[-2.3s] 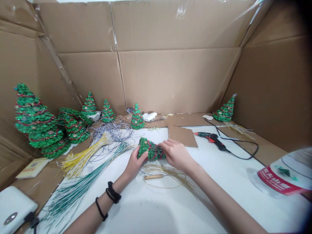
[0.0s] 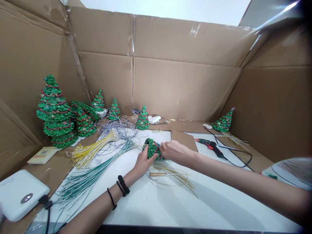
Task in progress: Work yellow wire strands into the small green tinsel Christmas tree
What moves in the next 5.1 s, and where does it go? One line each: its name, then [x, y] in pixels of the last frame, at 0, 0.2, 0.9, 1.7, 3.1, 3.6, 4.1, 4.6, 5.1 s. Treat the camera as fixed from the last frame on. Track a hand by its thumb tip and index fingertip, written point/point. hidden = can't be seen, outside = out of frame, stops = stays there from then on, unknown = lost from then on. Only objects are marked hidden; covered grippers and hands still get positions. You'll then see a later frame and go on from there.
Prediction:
small green tinsel Christmas tree: [154, 149] [154, 149] [155, 150] [155, 150] [157, 152] [157, 152] [157, 150] [160, 154] [157, 151]
left hand: [158, 154]/[155, 145] [157, 153]/[155, 145] [157, 152]/[154, 145] [159, 154]/[155, 146] [163, 158]/[159, 150] [162, 159]/[158, 150] [161, 157]/[159, 149] [159, 152]/[160, 147] [161, 159]/[156, 147]
right hand: [167, 151]/[168, 153] [168, 150]/[168, 152] [168, 148]/[167, 151] [166, 150]/[166, 153] [175, 154]/[173, 156] [175, 154]/[172, 156] [172, 150]/[170, 151] [167, 148]/[167, 153] [167, 158]/[169, 159]

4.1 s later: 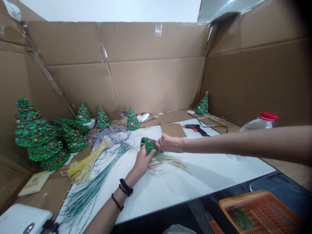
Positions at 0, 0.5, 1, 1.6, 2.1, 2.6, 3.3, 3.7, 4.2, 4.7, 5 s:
small metal thread snips: hidden hidden hidden [172, 151] [173, 153] [170, 147] [168, 139] [166, 136] [166, 134] [170, 134] [170, 133]
left hand: [155, 150]/[152, 144] [152, 146]/[152, 142] [156, 153]/[149, 144] [158, 157]/[155, 146] [155, 152]/[153, 143] [154, 151]/[151, 143] [154, 151]/[151, 143] [152, 148]/[150, 141] [150, 145]/[146, 139] [150, 153]/[154, 151] [150, 154]/[154, 152]
right hand: [162, 142]/[161, 143] [158, 141]/[159, 145] [160, 150]/[162, 150] [165, 149]/[169, 153] [166, 145]/[171, 154] [169, 146]/[162, 148] [169, 140]/[164, 145] [167, 138]/[165, 141] [166, 136]/[162, 136] [167, 134]/[168, 133] [168, 134]/[167, 135]

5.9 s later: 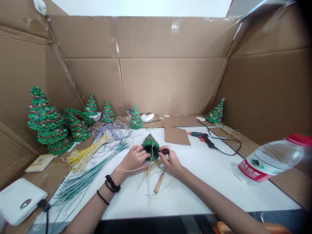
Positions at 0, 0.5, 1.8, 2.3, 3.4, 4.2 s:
left hand: [150, 164]/[149, 158] [150, 162]/[155, 158] [154, 165]/[154, 158] [153, 164]/[153, 159] [154, 167]/[156, 158] [152, 163]/[154, 156]
right hand: [160, 153]/[159, 151] [159, 152]/[158, 148] [155, 151]/[152, 151] [154, 151]/[152, 150] [156, 154]/[154, 155] [156, 152]/[153, 149]

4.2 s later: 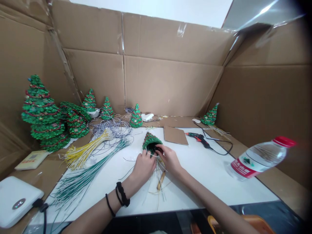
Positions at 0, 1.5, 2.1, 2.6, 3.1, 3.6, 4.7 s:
left hand: [154, 160]/[156, 154] [153, 160]/[155, 157] [154, 161]/[156, 155] [153, 160]/[155, 154] [153, 159]/[155, 152] [154, 160]/[155, 154] [147, 150]/[150, 136]
right hand: [158, 151]/[155, 147] [155, 149]/[154, 150] [154, 147]/[156, 150] [154, 147]/[156, 150] [155, 147]/[156, 151] [154, 146]/[155, 150] [155, 148]/[154, 149]

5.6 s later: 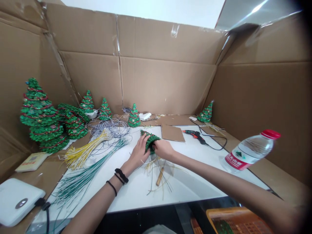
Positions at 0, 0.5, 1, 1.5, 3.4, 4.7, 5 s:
small green tinsel Christmas tree: [151, 140] [150, 141] [151, 141] [153, 143] [153, 142] [160, 141] [151, 142]
left hand: [148, 149]/[150, 136] [148, 150]/[150, 136] [148, 149]/[150, 137] [150, 150]/[152, 137] [152, 149]/[152, 136] [160, 154]/[164, 156] [148, 145]/[153, 147]
right hand: [155, 146]/[155, 148] [155, 146]/[155, 148] [157, 148]/[155, 149] [157, 148]/[156, 150] [159, 148]/[156, 150] [163, 143]/[161, 133] [152, 139]/[149, 134]

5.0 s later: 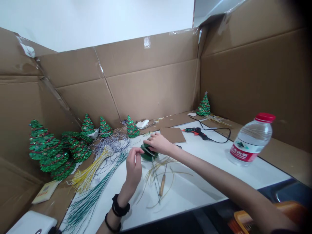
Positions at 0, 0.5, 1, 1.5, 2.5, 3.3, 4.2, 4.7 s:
small green tinsel Christmas tree: [149, 150] [140, 149] [140, 145] [141, 145] [140, 144] [140, 144] [141, 146] [138, 146]
single pale yellow wire strand: [163, 198] [163, 198] [163, 198] [157, 201] [144, 150] [144, 151] [144, 150] [138, 146]
left hand: [141, 156]/[147, 157] [147, 161]/[147, 157] [137, 148]/[139, 148] [135, 146]/[135, 145] [140, 150]/[144, 157] [144, 152]/[144, 161] [135, 150]/[138, 157] [135, 149]/[137, 149]
right hand: [149, 147]/[145, 143] [132, 146]/[134, 144] [143, 135]/[140, 138] [163, 216]/[154, 201] [146, 150]/[147, 153] [148, 152]/[145, 151] [149, 146]/[149, 149] [145, 144]/[145, 146]

